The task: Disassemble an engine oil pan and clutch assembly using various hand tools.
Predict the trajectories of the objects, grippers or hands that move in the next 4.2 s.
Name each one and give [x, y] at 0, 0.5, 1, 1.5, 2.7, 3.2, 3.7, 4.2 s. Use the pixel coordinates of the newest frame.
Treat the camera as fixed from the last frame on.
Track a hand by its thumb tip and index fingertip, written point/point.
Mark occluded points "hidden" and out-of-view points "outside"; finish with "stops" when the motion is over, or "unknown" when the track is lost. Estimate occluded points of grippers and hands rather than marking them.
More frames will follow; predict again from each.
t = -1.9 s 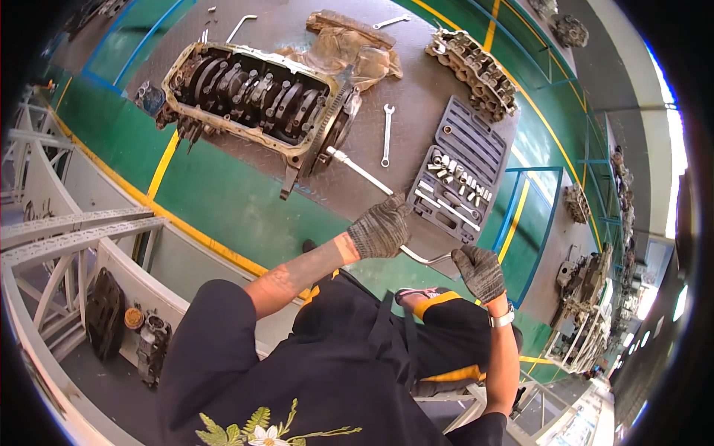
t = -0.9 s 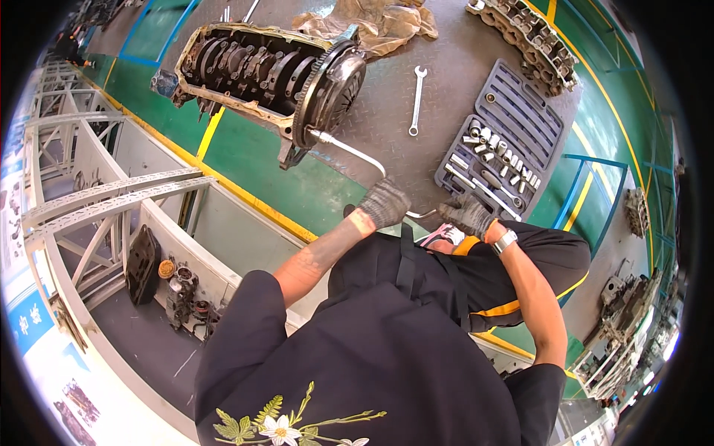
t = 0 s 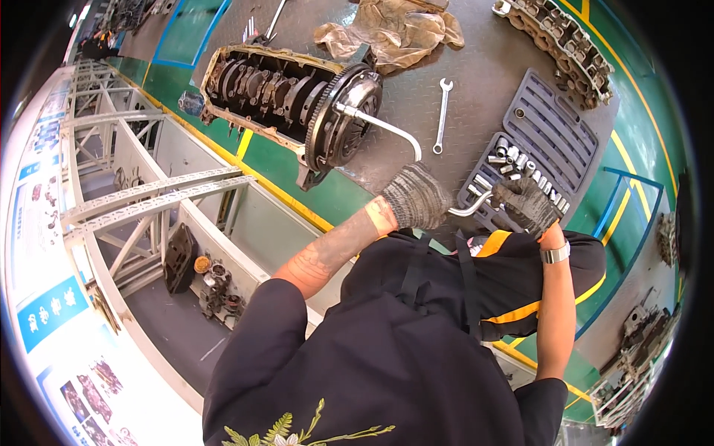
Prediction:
chrome speed handle wrench: [431, 196] [435, 165] [422, 184] [491, 194] [620, 303] [512, 131] [519, 168] [355, 150]
left hand: [436, 213]/[432, 204] [450, 191]/[438, 177] [439, 211]/[444, 190] [405, 57]/[407, 90] [478, 202]/[482, 190] [307, 188]/[301, 175] [349, 180]/[353, 167] [185, 93]/[176, 85]
right hand: [496, 190]/[496, 201] [492, 207]/[486, 196] [484, 197]/[482, 198] [516, 261]/[501, 251] [603, 331]/[588, 333] [499, 134]/[503, 147] [504, 178]/[508, 178] [337, 156]/[363, 157]

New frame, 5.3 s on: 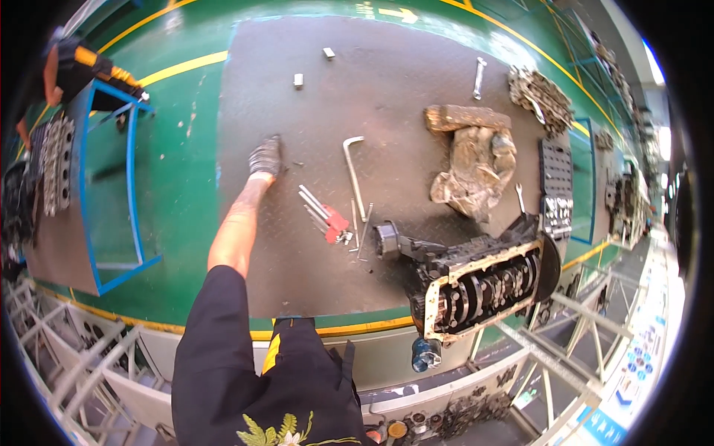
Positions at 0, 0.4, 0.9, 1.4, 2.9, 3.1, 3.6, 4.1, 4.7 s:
chrome speed handle wrench: [415, 394] [363, 410] [359, 387] [456, 355] [577, 285] [574, 284] [571, 272] [567, 270] [563, 263]
small chrome socket: [276, 138] [299, 129] [564, 265] hidden hidden hidden [546, 284] [544, 287] [559, 289]
left hand: [274, 147]/[277, 136] [299, 135]/[299, 130] [557, 266]/[560, 258] [543, 265]/[544, 255] [533, 298]/[542, 284] [536, 297]/[546, 281] [538, 294]/[548, 278] [537, 293]/[546, 279] [534, 291]/[536, 279]
right hand: [384, 411]/[381, 412] [366, 415]/[364, 422] [359, 391]/[350, 395] [464, 352]/[451, 357] [577, 290]/[576, 285] [577, 287]/[573, 284] [576, 272]/[570, 271] [573, 268]/[567, 267] [569, 262]/[563, 263]

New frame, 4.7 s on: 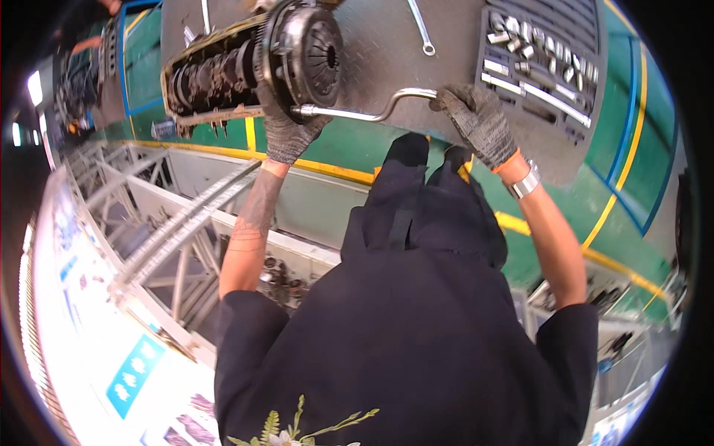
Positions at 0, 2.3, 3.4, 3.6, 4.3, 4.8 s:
chrome speed handle wrench: [417, 93] [447, 118] [452, 158] [458, 120] [458, 89] [428, 157]
small chrome socket: [305, 109] [329, 77] [333, 91] [344, 87] [320, 97] [308, 110]
left hand: [332, 123]/[273, 80] [471, 117]/[471, 109] [470, 145]/[476, 129] [468, 123]/[470, 120] [479, 104]/[481, 99] [456, 149]/[456, 136]
right hand: [441, 97]/[437, 103] [502, 113]/[502, 96] [525, 126]/[536, 133] [519, 132]/[524, 146] [509, 125]/[514, 125] [509, 106]/[515, 115]

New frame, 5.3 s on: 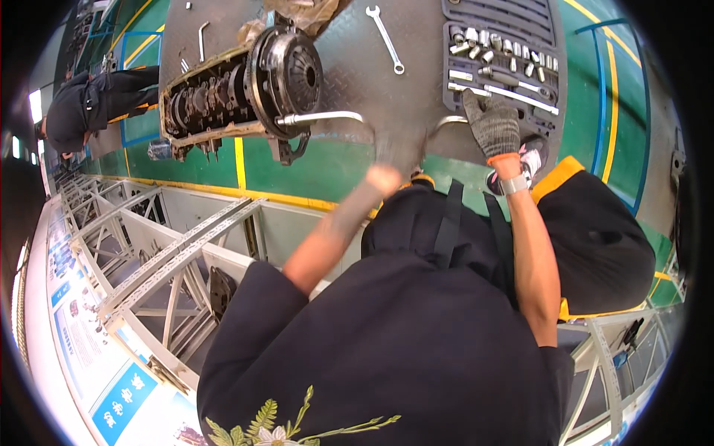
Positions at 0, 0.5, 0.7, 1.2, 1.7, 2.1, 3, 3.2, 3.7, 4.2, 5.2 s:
chrome speed handle wrench: [399, 134] [400, 102] [428, 114] [444, 104] hidden hidden [449, 137] hidden hidden hidden [444, 104]
small chrome socket: [284, 120] [287, 121] [305, 109] [339, 94] hidden hidden [374, 118] hidden hidden hidden hidden
left hand: [417, 156]/[416, 140] [425, 109]/[424, 100] [440, 117]/[437, 103] [332, 129]/[328, 130] [304, 104]/[306, 111] [298, 108]/[299, 105] [290, 118]/[310, 116] [292, 111]/[308, 118] [294, 110]/[307, 114] [297, 109]/[301, 108] [306, 96]/[311, 101]
right hand: [464, 99]/[475, 107] [470, 118]/[474, 115] [478, 116]/[483, 120] [481, 117]/[498, 119] unknown

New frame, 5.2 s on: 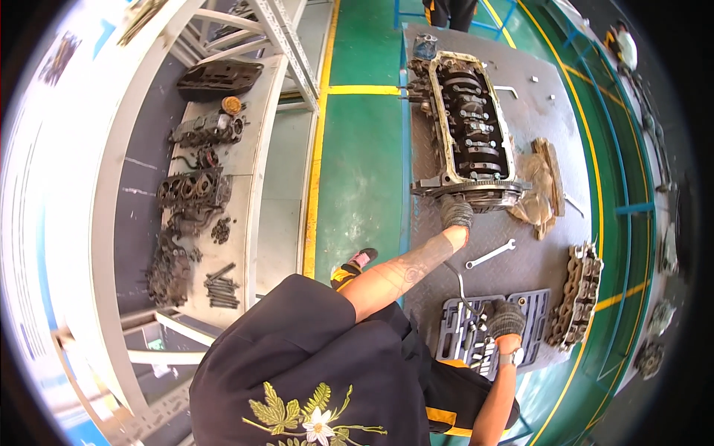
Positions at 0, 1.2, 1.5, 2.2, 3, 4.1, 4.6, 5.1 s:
chrome speed handle wrench: [464, 303] [474, 311] [474, 314] [476, 318] [477, 322] [467, 322] [458, 324] [451, 315]
small chrome socket: hidden [447, 266] [448, 283] [447, 284] [449, 285] hidden [455, 273] [446, 270]
left hand: [457, 193]/[450, 194] [438, 177]/[432, 174] [454, 182]/[445, 177] [447, 181]/[436, 179] [462, 187]/[455, 181] [478, 226]/[471, 218] [430, 247]/[428, 243] [284, 177]/[278, 168]
right hand: [489, 305]/[495, 309] [488, 315]/[494, 315] [492, 317]/[498, 320] [493, 319]/[501, 323] [498, 320]/[505, 324] [488, 332]/[494, 342] [467, 344]/[470, 351] [472, 331]/[473, 333]

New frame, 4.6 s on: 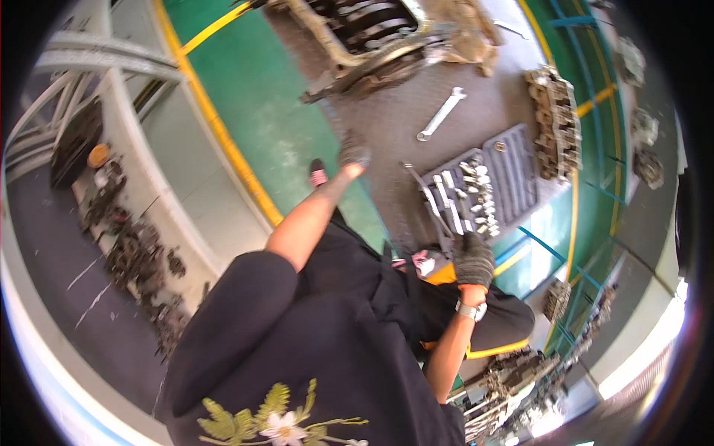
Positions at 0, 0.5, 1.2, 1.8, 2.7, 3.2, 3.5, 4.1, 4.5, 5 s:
chrome speed handle wrench: [440, 217] [427, 209] [445, 200] [422, 200] [439, 207] [471, 174] [451, 172] [417, 178] [429, 162] [458, 138]
small chrome socket: [407, 165] [395, 163] [406, 166] [391, 157] [417, 104] [475, 83] [456, 76] [432, 65] [431, 60] [408, 53]
left hand: [365, 141]/[361, 137] [180, 181]/[170, 176] [137, 197]/[127, 209] [306, 162]/[287, 153] [359, 91]/[356, 74] [360, 82]/[350, 72] [456, 135]/[480, 112] [427, 190]/[417, 177] [439, 180]/[433, 170] [457, 152]/[456, 145]
right hand: [459, 238]/[466, 241] [458, 219]/[460, 219] [491, 206]/[493, 213] [455, 226]/[462, 230] [465, 246]/[467, 239] [492, 199]/[488, 193] [474, 193]/[470, 185] [455, 194]/[447, 190] [470, 174]/[464, 176] [457, 181]/[449, 185]

